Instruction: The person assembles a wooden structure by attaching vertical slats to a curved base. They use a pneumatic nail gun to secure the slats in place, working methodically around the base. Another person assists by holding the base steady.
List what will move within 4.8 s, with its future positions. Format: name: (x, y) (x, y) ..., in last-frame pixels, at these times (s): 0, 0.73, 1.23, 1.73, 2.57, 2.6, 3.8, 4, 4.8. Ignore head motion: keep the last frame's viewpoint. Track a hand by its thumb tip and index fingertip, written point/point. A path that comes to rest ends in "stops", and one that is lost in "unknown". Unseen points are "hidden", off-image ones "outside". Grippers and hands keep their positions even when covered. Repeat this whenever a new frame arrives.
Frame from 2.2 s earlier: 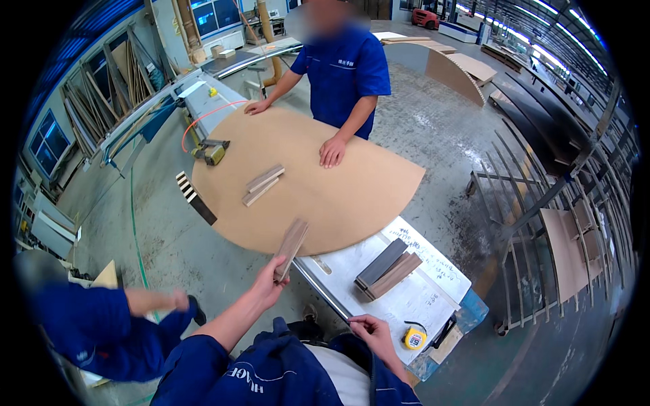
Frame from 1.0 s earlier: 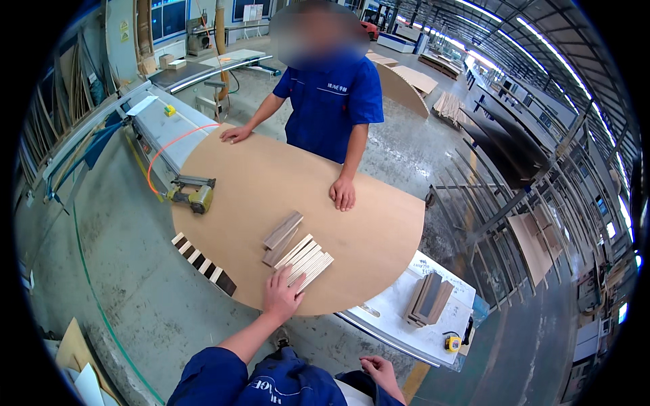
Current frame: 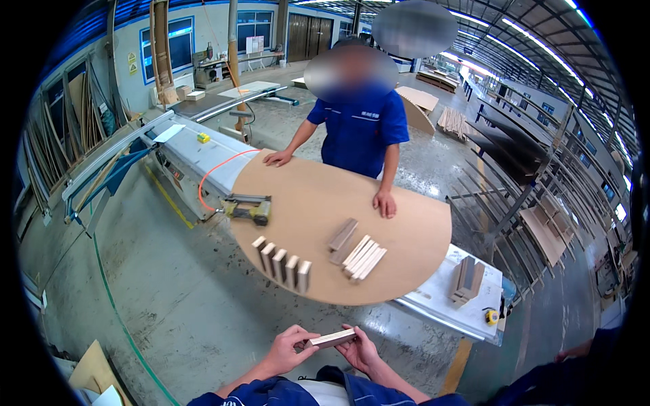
single plywood slat: (330, 339) (215, 315) (201, 286) (210, 287) (237, 232) (241, 229) (254, 227) (269, 238) (274, 234)
left hand: (318, 348)/(320, 335) (204, 305)/(212, 301) (197, 282)/(205, 263) (195, 279)/(208, 270) (239, 245)/(247, 237) (242, 241)/(250, 234) (252, 241)/(266, 232) (258, 247)/(270, 245) (266, 255)/(275, 242)
right hand: (356, 328)/(341, 327) (234, 306)/(224, 306) (209, 278)/(202, 280) (223, 285)/(217, 282) (228, 297)/(222, 295) (230, 297)/(224, 295) (254, 288)/(255, 288) (265, 268)/(280, 260) (271, 240)/(277, 233)

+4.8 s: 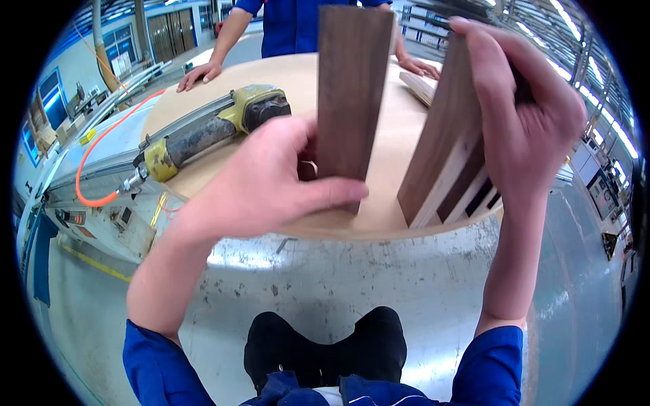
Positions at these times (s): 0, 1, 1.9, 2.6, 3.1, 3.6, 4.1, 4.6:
single plywood slat: (351, 107) (368, 111) (370, 115) (388, 132) (387, 129) (386, 128) (387, 127) (392, 129)
left hand: (355, 196)/(351, 142) (369, 223)/(365, 168) (375, 231)/(369, 172) (366, 229)/(366, 176) (362, 226)/(366, 170) (360, 226)/(368, 169) (363, 228)/(371, 166) (364, 226)/(368, 170)
right hand: (477, 43)/(460, 25) (458, 33)/(457, 31) (352, 80)/(420, 62) (348, 128)/(417, 105) (356, 115)/(422, 98) (376, 60)/(424, 42) (380, 56)/(416, 28) (378, 49)/(409, 10)

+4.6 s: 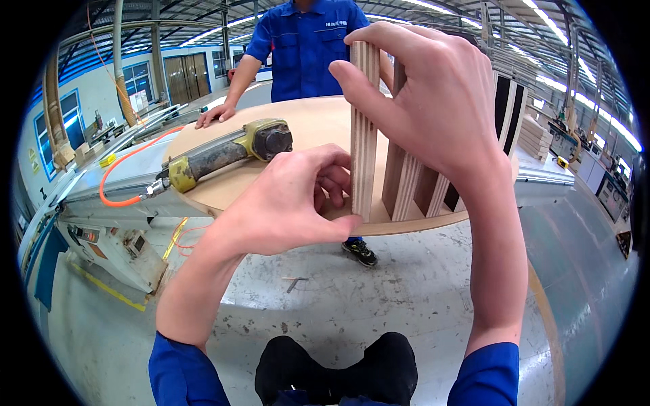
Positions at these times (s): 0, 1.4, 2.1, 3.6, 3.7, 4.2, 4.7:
left hand: (352, 223)/(354, 177) (360, 203)/(358, 149) (358, 220)/(350, 169) (352, 220)/(350, 173) stops
right hand: (341, 71)/(362, 40) (326, 90)/(354, 40) (313, 110)/(363, 95) (317, 95)/(370, 92) (317, 100)/(373, 99) (316, 106)/(377, 104) (319, 91)/(376, 94)

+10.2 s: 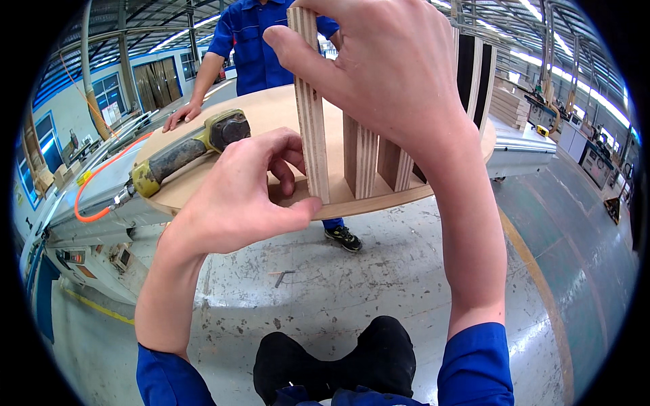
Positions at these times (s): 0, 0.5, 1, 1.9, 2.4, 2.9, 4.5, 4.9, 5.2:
single plywood slat: (310, 108) (310, 108) (312, 108) (301, 111) (312, 108) (308, 110) (311, 115) (313, 115) (309, 121)
left hand: (313, 206)/(310, 166) (315, 206)/(306, 175) (318, 200)/(317, 147) (190, 166)/(184, 128) (318, 209)/(312, 162) (320, 212)/(311, 171) (318, 213)/(311, 168) (319, 189)/(315, 147) (203, 143)/(199, 110)
right hand: (266, 76)/(317, 64) (268, 77)/(317, 64) (269, 79)/(315, 65) (257, 88)/(302, 74) (258, 83)/(310, 70) (264, 65)/(317, 63) (265, 73)/(316, 64) (267, 79)/(321, 70) (259, 81)/(317, 70)

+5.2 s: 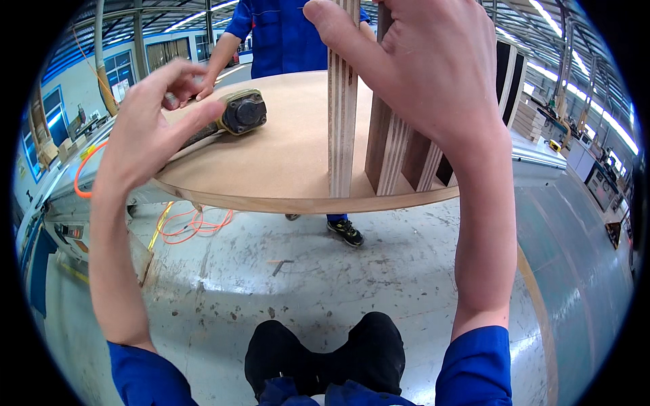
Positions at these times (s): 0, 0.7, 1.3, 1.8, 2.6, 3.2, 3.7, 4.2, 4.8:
single plywood slat: (342, 101) (336, 127) (339, 142) (335, 132) (334, 130) (338, 127) (340, 126) (332, 113) (331, 113)
yellow-green pneumatic nail gun with orange hose: (215, 124) (79, 280) (327, 283) (359, 287) (366, 287) (367, 288) (365, 291) (366, 296) (363, 298)
left hand: (215, 120)/(212, 86) (94, 302)/(94, 304) (294, 271)/(316, 261) (321, 266)/(343, 256) (330, 266)/(350, 259) (328, 267)/(348, 262) (325, 271)/(347, 268) (329, 277)/(349, 274) (327, 279)/(348, 278)
right hand: (292, 50)/(356, 49) (311, 31)/outside (297, 37)/(325, 40) (298, 48)/(354, 51) (300, 52)/(350, 43) (298, 52)/(344, 40) (306, 49)/(350, 41) (298, 60)/(345, 47) (303, 57)/(350, 48)

